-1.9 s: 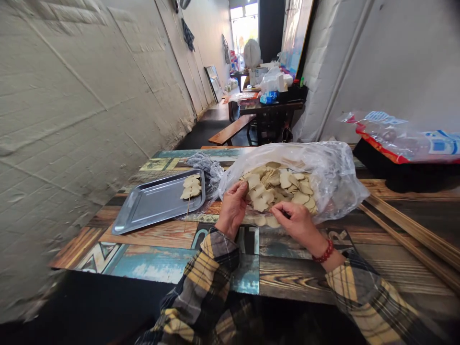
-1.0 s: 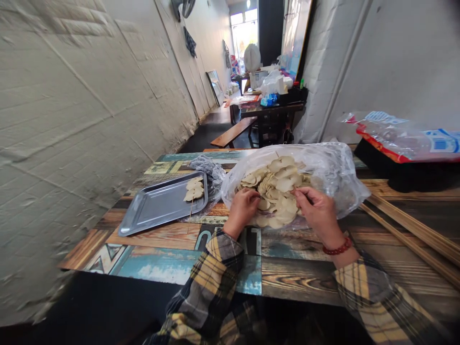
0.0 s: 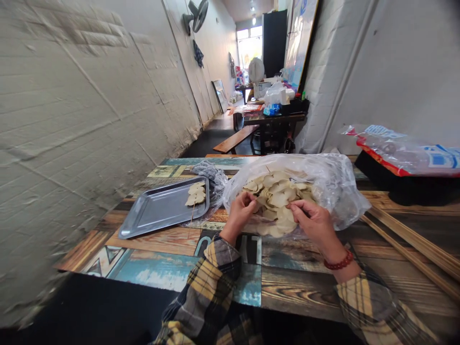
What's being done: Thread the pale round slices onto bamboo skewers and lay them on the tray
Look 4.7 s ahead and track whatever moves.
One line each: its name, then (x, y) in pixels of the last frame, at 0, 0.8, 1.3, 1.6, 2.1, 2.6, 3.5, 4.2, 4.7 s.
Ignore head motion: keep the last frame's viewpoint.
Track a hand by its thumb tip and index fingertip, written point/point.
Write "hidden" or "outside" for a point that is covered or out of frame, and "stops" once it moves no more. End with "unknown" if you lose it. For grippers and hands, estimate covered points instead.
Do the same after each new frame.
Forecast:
bamboo skewer with pale slices: (282, 198) (269, 219) (270, 219) (270, 218) (268, 217) (269, 218) (269, 218) (268, 218) (265, 217)
pale round slice: (258, 202) (241, 192) (241, 191) (244, 192) (246, 188) (245, 192) stops
left hand: (258, 202)/(256, 203) (241, 192)/(235, 187) (242, 191)/(237, 186) (246, 191)/(240, 185) (248, 193)/(244, 185) (245, 193)/(238, 185) stops
right hand: (290, 205)/(287, 210) (279, 222)/(278, 231) (279, 222)/(279, 231) (279, 222)/(278, 231) (278, 221)/(277, 231) (279, 223)/(278, 232) (279, 223)/(277, 227) (277, 223)/(275, 228) (274, 222)/(274, 231)

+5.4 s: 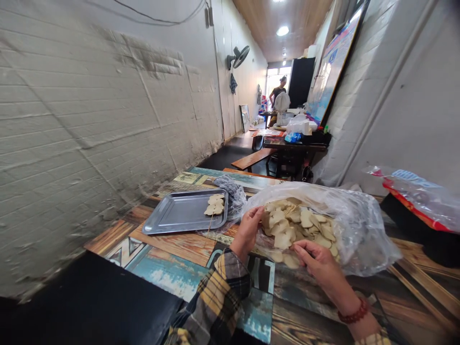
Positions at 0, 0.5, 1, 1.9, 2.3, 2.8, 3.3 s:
bamboo skewer with pale slices: (285, 238) (277, 237) (278, 238) (279, 228) (270, 228) stops
left hand: (266, 208)/(268, 210) (265, 210)/(264, 212) (265, 211)/(263, 217) (270, 214)/(267, 215) (264, 211)/(264, 211) (270, 217)/(264, 208) (265, 212)/(265, 211)
right hand: (293, 245)/(290, 253) (288, 249)/(284, 252) (290, 249)/(286, 255) (287, 240)/(284, 246) (279, 241)/(278, 246) (275, 239)/(275, 243) (274, 240)/(273, 246)

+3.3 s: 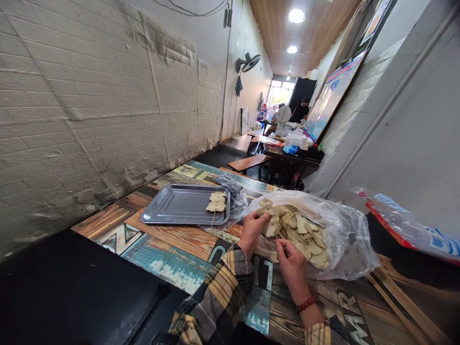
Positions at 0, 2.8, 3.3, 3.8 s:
bamboo skewer with pale slices: (273, 227) (206, 205) (207, 205) (207, 200)
right hand: (277, 241)/(273, 246) (204, 219)/(205, 224) (208, 221)/(203, 225) (268, 240)/(264, 232)

